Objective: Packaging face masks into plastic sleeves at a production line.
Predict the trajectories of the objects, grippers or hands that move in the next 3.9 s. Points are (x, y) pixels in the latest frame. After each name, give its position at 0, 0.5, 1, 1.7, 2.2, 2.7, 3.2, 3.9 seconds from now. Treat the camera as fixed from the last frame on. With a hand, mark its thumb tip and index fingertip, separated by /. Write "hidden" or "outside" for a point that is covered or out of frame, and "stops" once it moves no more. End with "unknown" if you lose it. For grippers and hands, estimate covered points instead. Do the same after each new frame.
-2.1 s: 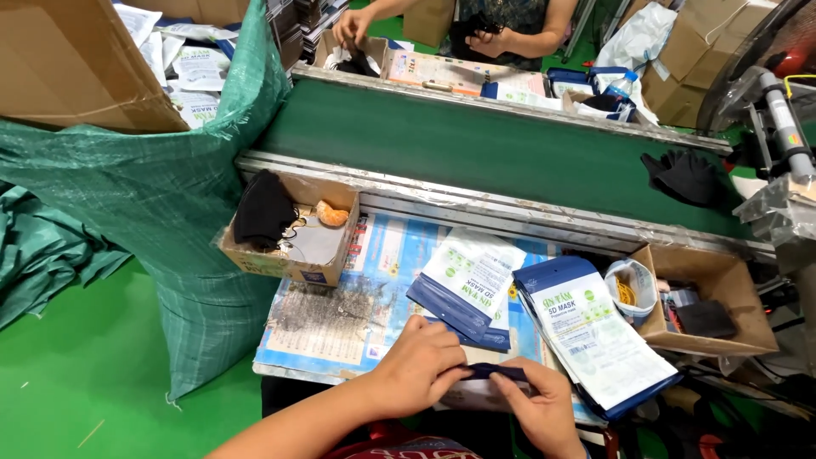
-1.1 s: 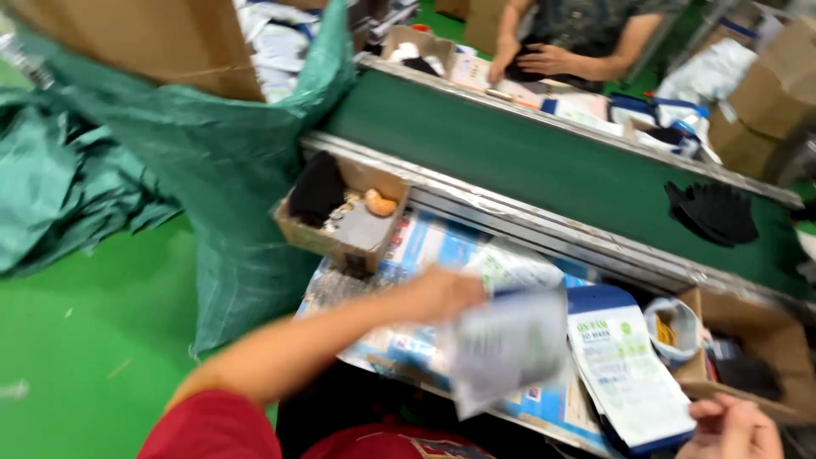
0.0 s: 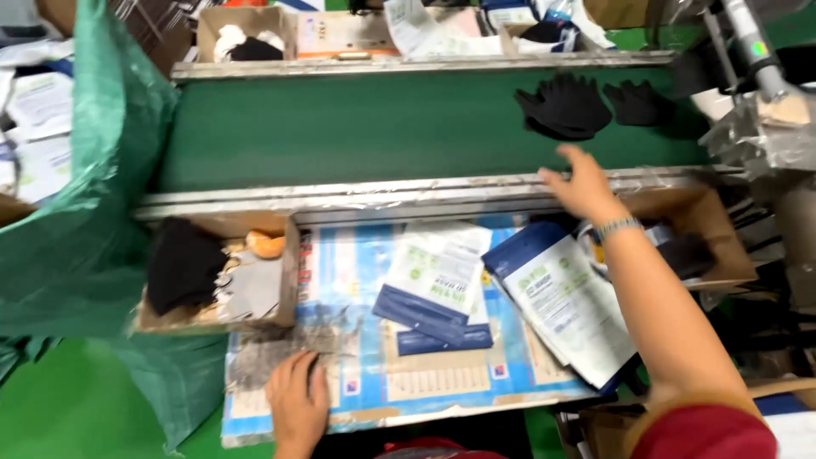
bunch of black face masks: (565, 107) (464, 163) (427, 165) (436, 258) (382, 437) (390, 451) (410, 441) outside
left hand: (320, 371)/(312, 354) (332, 376)/(321, 364) (398, 204)/(373, 179) (436, 259)/(410, 183) (377, 420)/(346, 367) (364, 411)/(337, 360) (375, 409)/(374, 385) outside/(358, 421)
right hand: (544, 176)/(563, 152) (479, 171)/(484, 164) (439, 174)/(454, 147) (463, 249)/(453, 219) (389, 420)/(385, 380) (413, 418)/(397, 391) (406, 423)/(396, 387) outside

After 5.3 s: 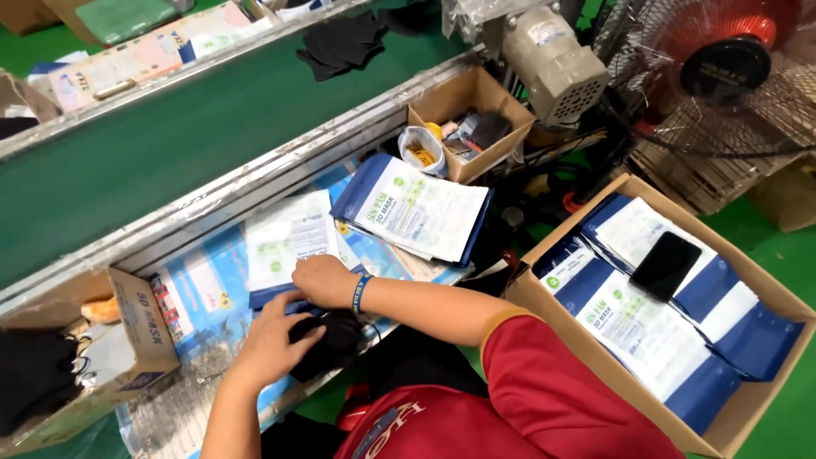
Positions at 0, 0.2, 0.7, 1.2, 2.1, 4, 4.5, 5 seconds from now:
bunch of black face masks: (326, 344) (325, 352) (326, 352) (294, 326) (249, 344) hidden hidden hidden
white and blue plastic mask sleeve: (289, 245) (289, 245) (288, 246) (297, 234) (265, 312) outside hidden hidden
bunch of black face masks: (342, 45) (342, 45) (342, 45) (342, 45) (342, 45) (342, 45) (342, 45) (289, 78)
left hand: (321, 335)/(316, 323) (321, 334)/(317, 316) (323, 335)/(319, 320) (285, 324)/(285, 303) (260, 340)/(266, 320) outside outside (123, 207)/(118, 174)
right hand: (304, 288)/(305, 281) (299, 286)/(301, 278) (287, 281)/(279, 261) (277, 255)/(270, 252) (241, 381)/(202, 362) (417, 181)/(414, 191) (315, 202)/(320, 202) (256, 80)/(269, 61)

